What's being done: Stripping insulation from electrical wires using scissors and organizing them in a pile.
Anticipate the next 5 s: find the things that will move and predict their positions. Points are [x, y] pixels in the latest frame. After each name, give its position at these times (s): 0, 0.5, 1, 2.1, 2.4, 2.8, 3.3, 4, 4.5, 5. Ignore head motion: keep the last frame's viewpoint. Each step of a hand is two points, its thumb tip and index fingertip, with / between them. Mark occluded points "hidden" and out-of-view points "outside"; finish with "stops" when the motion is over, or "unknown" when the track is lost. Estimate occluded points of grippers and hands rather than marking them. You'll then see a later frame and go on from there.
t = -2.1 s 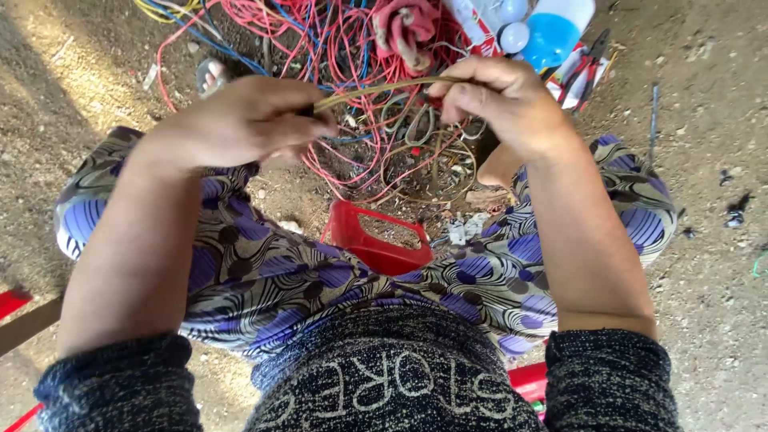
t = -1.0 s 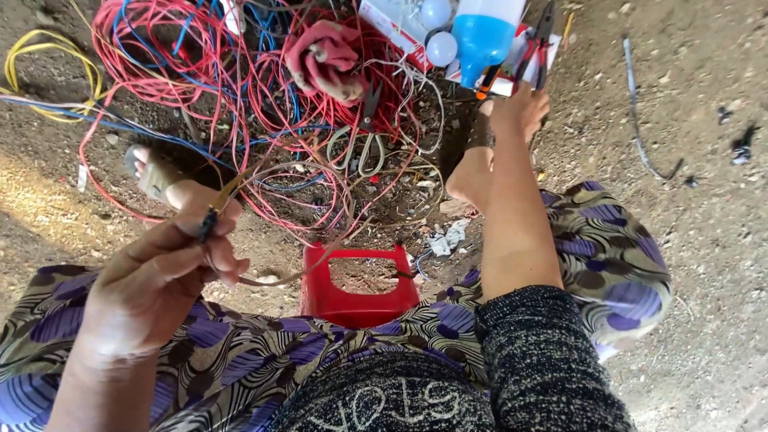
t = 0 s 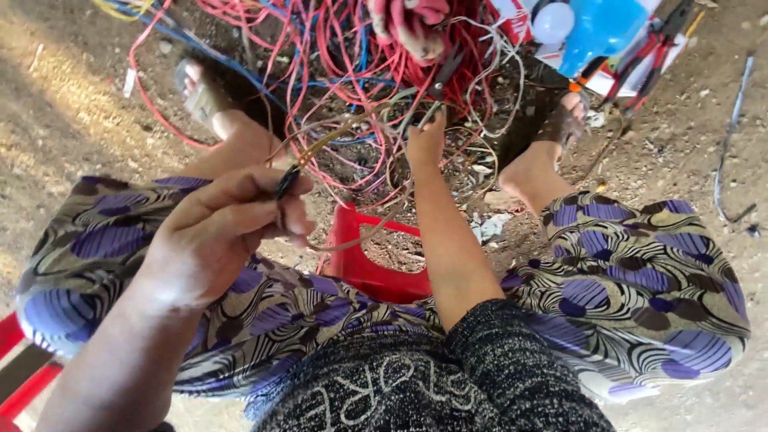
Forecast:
large scissors with grey-green handles: [432, 95] [466, 131] [515, 125] [336, 302] [339, 297] [340, 302] [339, 296] [369, 269] [336, 300] [330, 301]
brown wire with black taped joint: [292, 176] [259, 256] [170, 335] [166, 284] [181, 284] [179, 274] [180, 285] [198, 310] [159, 301] [160, 297]
left hand: [265, 212]/[300, 181] [244, 292]/[256, 267] [191, 362]/[194, 338] [201, 302]/[175, 298] [213, 307]/[185, 292] [203, 293]/[176, 284] [198, 304]/[174, 293] [222, 331]/[218, 332] [178, 326]/[174, 308] [180, 318]/[172, 311]
right hand: [415, 127]/[446, 108] [432, 163]/[479, 148] [454, 175]/[501, 168] outside/[264, 407] [304, 429]/[268, 404] outside/[267, 413] [295, 425]/[276, 392] [331, 395]/[298, 361] outside/[275, 396] outside/[268, 396]

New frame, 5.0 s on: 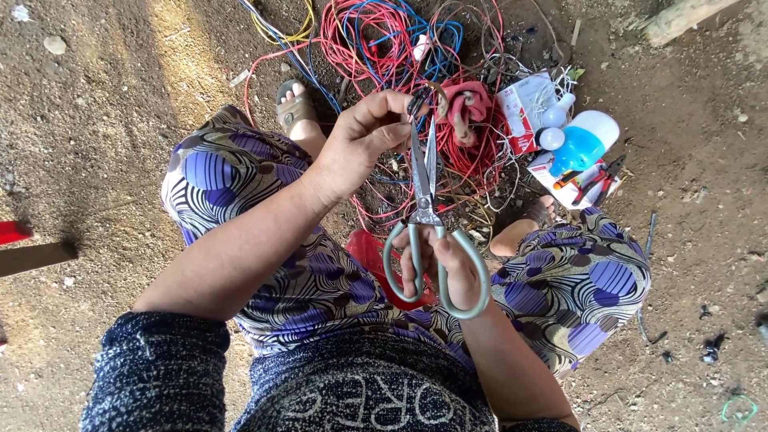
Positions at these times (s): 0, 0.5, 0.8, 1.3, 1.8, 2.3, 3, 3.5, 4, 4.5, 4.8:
large scissors with grey-green handles: [425, 216] [419, 219] [417, 221] [421, 225] [423, 228] [415, 226] [423, 226] stops
brown wire with black taped joint: [419, 101] [424, 105] [428, 113] [433, 117] [432, 118] [427, 117] [439, 126] [439, 133] [433, 135] [405, 118] [420, 125]
left hand: [407, 127]/[416, 114] [414, 133]/[425, 125] [415, 138]/[431, 134] [420, 141]/[431, 139] [418, 134]/[424, 138] [414, 141]/[430, 134] [425, 150]/[441, 137] [432, 155]/[443, 149] [421, 158]/[436, 145] [395, 133]/[411, 122] [405, 142]/[424, 134]
right hand: [437, 244]/[392, 242] [424, 245]/[390, 238] [419, 248]/[388, 239] [427, 253]/[390, 249] [430, 256]/[399, 259] [428, 265]/[387, 252] [434, 260]/[391, 248] [441, 260]/[396, 260] [435, 261]/[398, 268] [432, 262]/[395, 269] [445, 293]/[390, 251]

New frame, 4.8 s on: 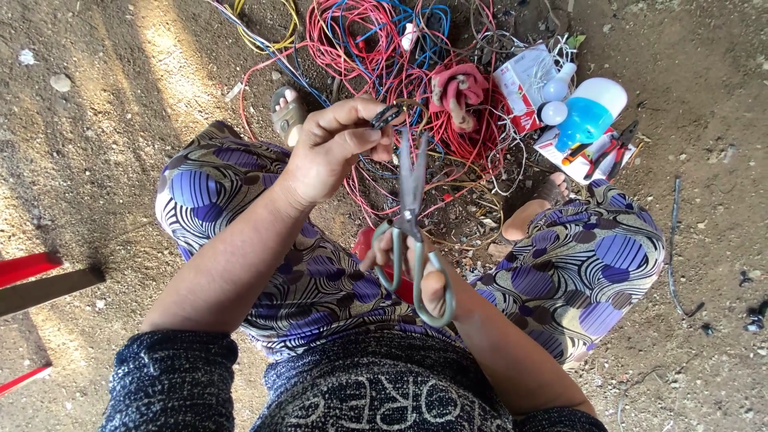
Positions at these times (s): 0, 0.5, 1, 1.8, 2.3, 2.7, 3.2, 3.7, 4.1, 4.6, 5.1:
large scissors with grey-green handles: [407, 224] [398, 227] [402, 222] [405, 237] [405, 240] [407, 238] [429, 228] [486, 184] [486, 161] [495, 165] [485, 172]
brown wire with black taped joint: [388, 115] [390, 117] [395, 122] [397, 138] [388, 139] [364, 119] [364, 116] [376, 116] [396, 132] [413, 137] [405, 148]
left hand: [375, 135]/[393, 124] [379, 130]/[392, 126] [387, 139]/[401, 137] [392, 144]/[400, 147] [381, 145]/[392, 149] [353, 132]/[366, 127] [352, 130]/[366, 128] [363, 127]/[363, 120] [384, 129]/[388, 136] [404, 134]/[408, 142] [397, 145]/[403, 153]
right hand: [434, 284]/[379, 247] [428, 274]/[370, 252] [439, 274]/[373, 245] [454, 267]/[380, 275] [437, 261]/[387, 287] [426, 267]/[385, 277] [397, 257]/[409, 229] [474, 199]/[501, 170] [485, 182]/[506, 145] [488, 181]/[511, 158] [485, 192]/[506, 160]

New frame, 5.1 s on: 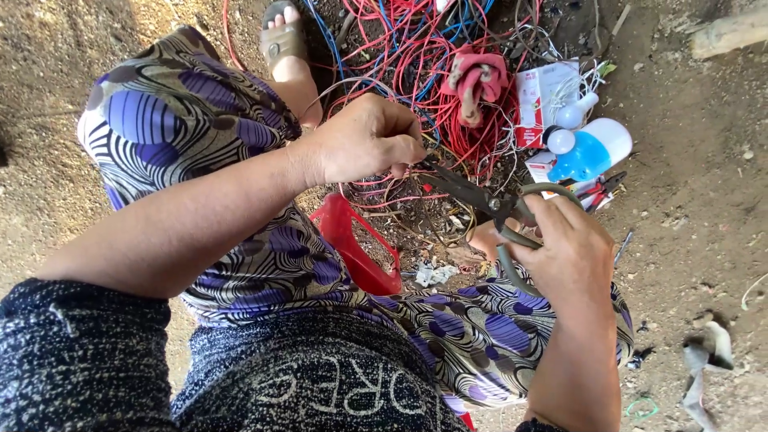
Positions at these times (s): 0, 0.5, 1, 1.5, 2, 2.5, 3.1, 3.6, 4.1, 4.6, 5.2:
large scissors with grey-green handles: [498, 208] [493, 208] [488, 206] [481, 212] [482, 207] [483, 217] [492, 204] [500, 183] [478, 177] [483, 180] [471, 181]
brown wire with black taped joint: [427, 158] [425, 162] [418, 156] [429, 136] [435, 139] [438, 138] [437, 135] [426, 120] [427, 120] [425, 97] [418, 92]
left hand: [420, 153]/[422, 162] [419, 159]/[418, 166] [421, 142]/[421, 146] [415, 136]/[411, 125] [416, 147]/[425, 122] [414, 139]/[429, 123] [419, 139]/[430, 125] [411, 128]/[425, 100] [415, 137]/[443, 110] [430, 120]/[439, 96] [426, 116]/[432, 98]
right hand: [490, 228]/[526, 204] [487, 233]/[514, 215] [482, 229]/[506, 214] [464, 235]/[477, 227] [457, 239]/[485, 220] [465, 250]/[476, 226] [470, 225]/[488, 204] [486, 206]/[529, 188] [470, 211]/[499, 195] [475, 214]/[504, 198] [450, 219]/[496, 193]

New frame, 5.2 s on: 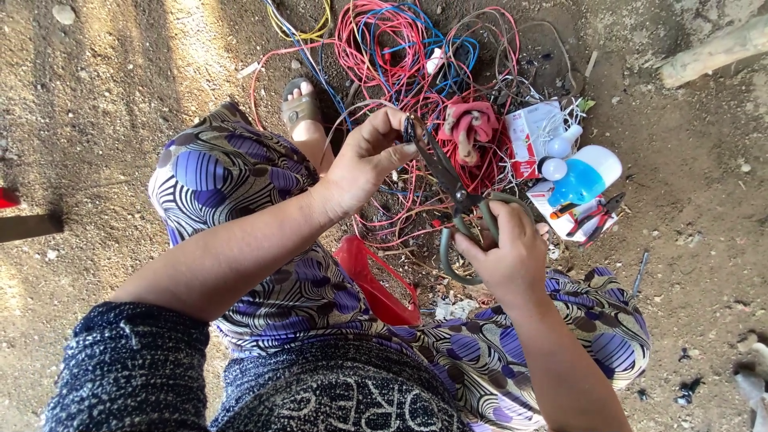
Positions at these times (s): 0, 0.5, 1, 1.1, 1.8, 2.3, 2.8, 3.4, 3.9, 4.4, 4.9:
large scissors with grey-green handles: [463, 199] [465, 198] [457, 201] [457, 201] [469, 193] [476, 198] [482, 203] [457, 221] [460, 237] [460, 232] [471, 200]
brown wire with black taped joint: [408, 128] [409, 129] [409, 138] [409, 139] [408, 139] [424, 143] [424, 138] [410, 148] [420, 150] [419, 140] [411, 136]
left hand: [416, 146]/[419, 131] [414, 145]/[414, 132] [416, 155]/[411, 152] [413, 155]/[408, 152] [413, 157]/[413, 129] [415, 156]/[423, 146] [426, 160]/[425, 139] [411, 157]/[421, 151] [416, 159]/[425, 159] [414, 151]/[416, 148] [410, 147]/[416, 143]
right hand: [450, 234]/[486, 207] [452, 232]/[487, 207] [449, 226]/[479, 207] [448, 227]/[479, 208] [469, 225]/[495, 199] unknown

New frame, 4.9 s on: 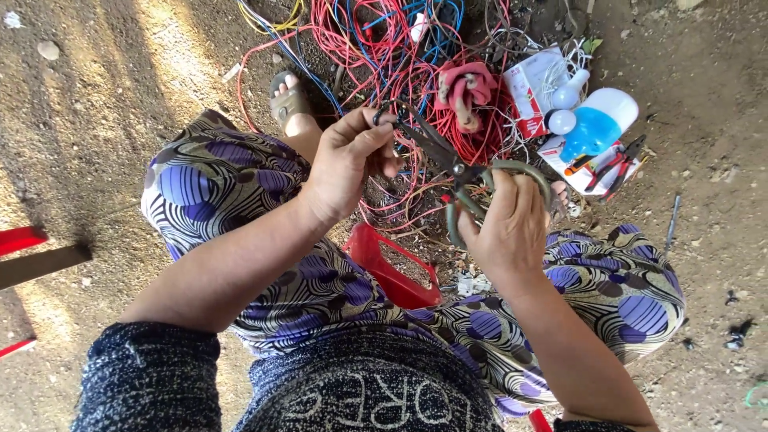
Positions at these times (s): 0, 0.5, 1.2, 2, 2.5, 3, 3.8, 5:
large scissors with grey-green handles: [463, 173] [444, 173] [454, 183] [549, 181] [497, 158] [489, 163] [481, 164] [432, 190]
brown wire with black taped joint: [386, 115] [374, 119] [376, 127] [403, 131] [445, 169] [444, 175] [421, 168] [403, 145]
left hand: [388, 127]/[393, 122] [381, 138]/[383, 143] [374, 138]/[379, 138] [399, 143]/[406, 128] [440, 188]/[438, 178] [443, 191]/[443, 182] [410, 182]/[422, 171] [404, 152]/[402, 150]
right hand: [461, 208]/[494, 169] [440, 201]/[475, 168] [463, 207]/[487, 180] [521, 180]/[511, 178] [456, 183]/[481, 163] [461, 185]/[481, 166] [462, 184]/[475, 168] [420, 214]/[442, 189]

